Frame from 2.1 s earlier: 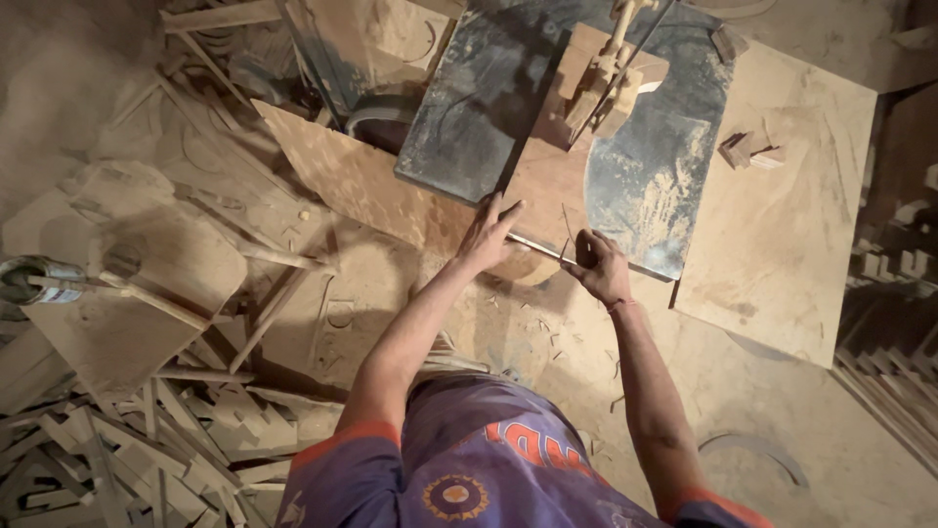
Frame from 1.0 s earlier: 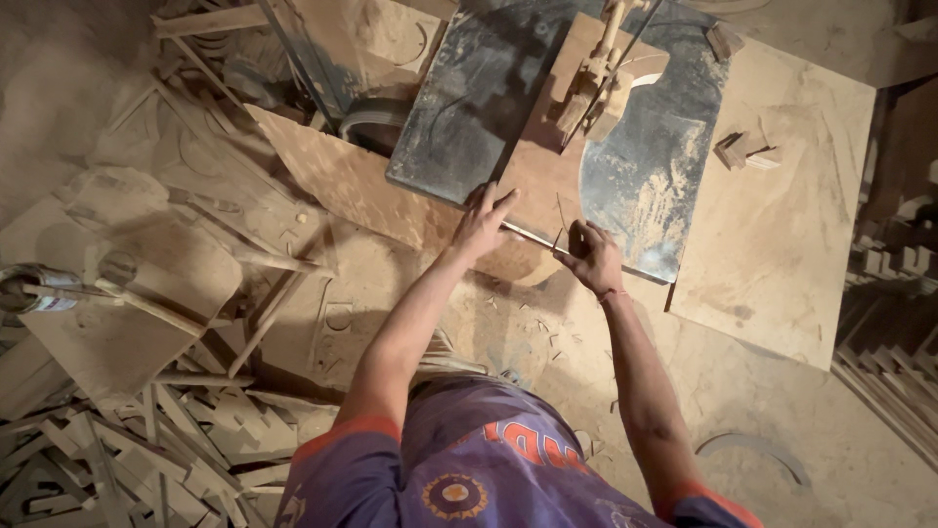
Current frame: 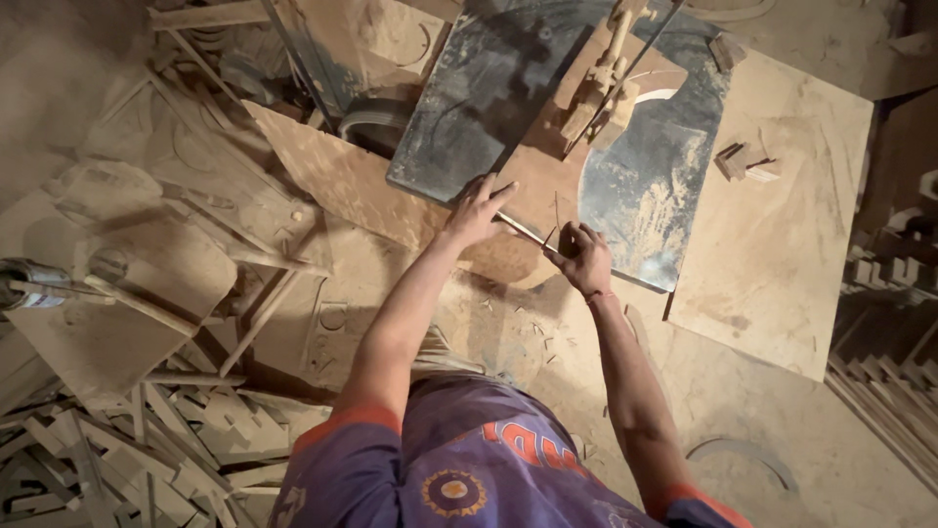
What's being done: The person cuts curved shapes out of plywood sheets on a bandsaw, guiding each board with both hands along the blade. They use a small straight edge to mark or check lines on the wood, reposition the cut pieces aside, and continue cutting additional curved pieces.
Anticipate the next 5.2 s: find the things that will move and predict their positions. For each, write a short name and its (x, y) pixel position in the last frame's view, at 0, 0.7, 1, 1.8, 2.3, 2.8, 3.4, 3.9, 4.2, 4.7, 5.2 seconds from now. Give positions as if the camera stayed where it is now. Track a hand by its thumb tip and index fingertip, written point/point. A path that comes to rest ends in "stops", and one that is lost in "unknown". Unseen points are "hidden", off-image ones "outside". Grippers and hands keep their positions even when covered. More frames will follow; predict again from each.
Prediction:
plywood board with concave curved edge: (558, 139) (560, 137) (559, 132) (559, 125) (560, 121) (563, 108) (551, 108) (489, 118) (473, 135) (474, 186) (455, 193)
curved plywood strip: hidden hidden hidden hidden hidden hidden (590, 150) (616, 155) (618, 186) (688, 315) (655, 464)
left hand: (516, 229)/(524, 178) (521, 227)/(527, 179) (519, 222)/(525, 177) (522, 215)/(528, 168) (522, 210)/(528, 162) (524, 203)/(530, 154) (504, 198)/(510, 153) (467, 233)/(457, 191) (448, 216)/(431, 201) (457, 261)/(449, 232) (454, 270)/(449, 261)
right hand: (546, 253)/(568, 225) (545, 244)/(567, 224) (547, 242)/(566, 226) (544, 233)/(568, 210) (544, 224)/(572, 196) (546, 218)/(566, 205) (572, 239)/(586, 218) (603, 258)/(625, 262) (598, 309)/(627, 293) (614, 390)/(633, 395) (608, 461)/(594, 478)

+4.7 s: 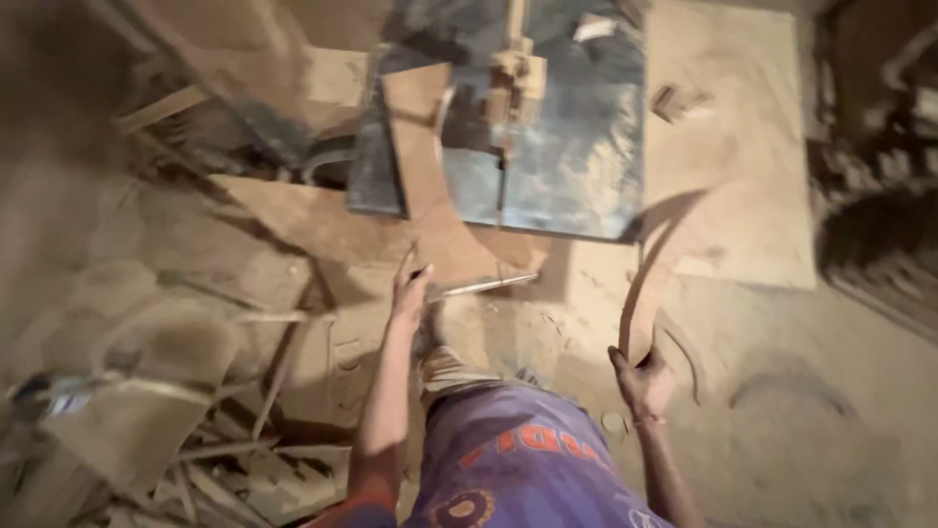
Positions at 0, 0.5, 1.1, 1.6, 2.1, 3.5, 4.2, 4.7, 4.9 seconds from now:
plywood board with concave curved edge: (429, 194) (415, 205) (434, 228) (486, 281) (525, 280) (539, 252) (544, 249) stops
curved plywood strip: (655, 257) (646, 410) (739, 334) (714, 288) stops
left hand: (432, 267)/(419, 242) (432, 276)/(429, 270) (447, 264)/(446, 269) (511, 326)/(520, 326) (520, 294)/(494, 278) (538, 262)/(500, 241) (547, 260)/(504, 239) (554, 257)/(510, 238) (554, 254)/(510, 236)
right hand: (611, 350)/(633, 350) (631, 423)/(623, 443) (690, 348)/(687, 346) (585, 329)/(583, 319) (637, 313)/(633, 305) (649, 282)/(649, 278) (659, 274)/(659, 270) (667, 261)/(670, 255) (665, 259)/(665, 257)

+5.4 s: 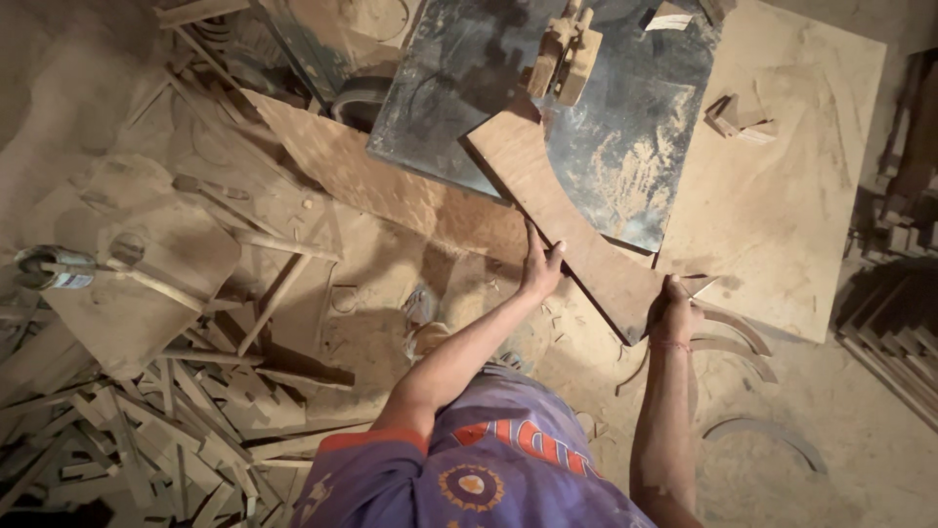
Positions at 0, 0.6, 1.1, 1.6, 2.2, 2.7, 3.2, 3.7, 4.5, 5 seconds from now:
plywood board with concave curved edge: (564, 229) (559, 223) (559, 219) (557, 217) (548, 212) (549, 206) (546, 201) (540, 195) (539, 186) (538, 181)
left hand: (566, 239)/(528, 210) (560, 237)/(525, 206) (558, 229)/(526, 200) (552, 228)/(523, 199) (542, 224)/(519, 195) (551, 250)/(524, 219) (567, 298)/(562, 288) (556, 290)/(553, 276) (552, 280)/(553, 268) (545, 272)/(546, 261)
right hand: (675, 274)/(679, 271) (669, 272)/(669, 272) (665, 274)/(667, 271) (658, 276)/(657, 277) (646, 281)/(653, 280) (641, 277)/(640, 280) (629, 279)/(623, 276) (614, 278)/(605, 284) (583, 311)/(596, 259) (572, 308)/(589, 256)

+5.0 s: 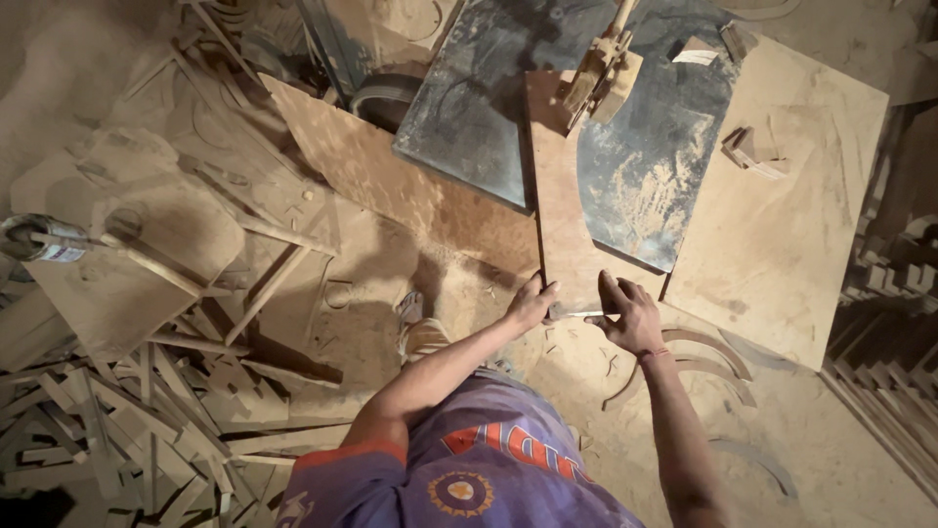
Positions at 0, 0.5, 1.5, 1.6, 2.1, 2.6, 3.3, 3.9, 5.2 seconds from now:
plywood board with concave curved edge: (558, 194) (555, 188) (554, 176) (553, 174) (553, 170) (553, 162) (555, 154) (556, 147) (558, 132)
left hand: (557, 284)/(557, 272) (549, 281)/(550, 271) (554, 314)/(544, 256) (552, 310)/(541, 255) (537, 295)/(535, 249) (527, 284)/(530, 237) (529, 272)/(528, 226) (530, 261)/(529, 216) (528, 237)/(529, 191)
right hand: (583, 321)/(605, 271) (573, 319)/(597, 271) (557, 305)/(584, 261) (555, 304)/(581, 259) (552, 298)/(577, 254) (541, 287)/(573, 246) (549, 278)/(570, 239) (547, 268)/(571, 236) (540, 247)/(562, 225)

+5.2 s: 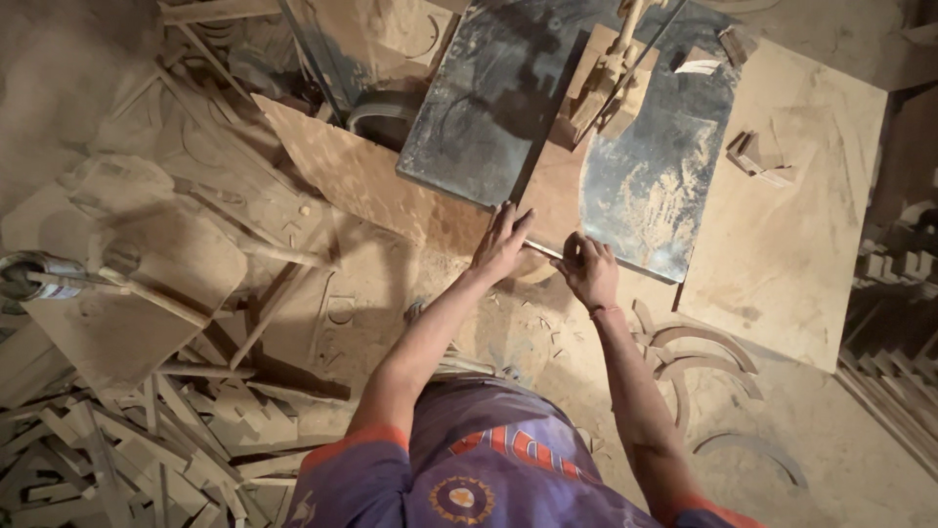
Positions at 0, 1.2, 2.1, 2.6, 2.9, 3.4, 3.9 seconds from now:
plywood board with concave curved edge: (564, 147) (568, 135) (569, 130) (569, 129) (570, 127) stops
left hand: (537, 251)/(537, 206) (543, 236)/(545, 190) (542, 227)/(538, 183) (537, 218)/(539, 173) (534, 218)/(538, 175) (532, 214)/(542, 171) (530, 206)/(544, 164)
right hand: (551, 263)/(572, 240) (568, 251)/(578, 243) (563, 240)/(573, 230) (561, 234)/(568, 226) (557, 231)/(567, 222) stops

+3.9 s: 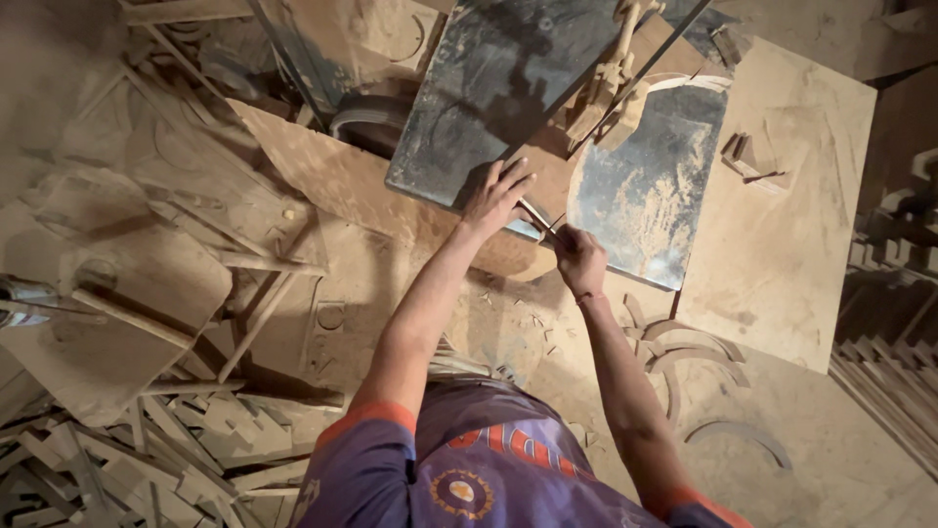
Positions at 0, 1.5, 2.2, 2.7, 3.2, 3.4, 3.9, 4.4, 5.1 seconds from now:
plywood board with concave curved edge: (567, 129) (580, 112) (582, 105) (585, 101) (589, 98) (590, 96) (593, 94) stops
left hand: (524, 214)/(538, 173) (527, 197)/(542, 155) (525, 192)/(544, 149) (524, 182)/(546, 144) (527, 176)/(549, 139) (528, 178)/(548, 139) (525, 174)/(552, 133) (530, 165)/(558, 123) (533, 166)/(561, 121)
right hand: (554, 236)/(561, 229) (551, 222)/(560, 218) (549, 215)/(555, 214) (548, 209)/(555, 207) (547, 205)/(554, 204) (546, 204)/(555, 201) (547, 201)/(554, 197) stops

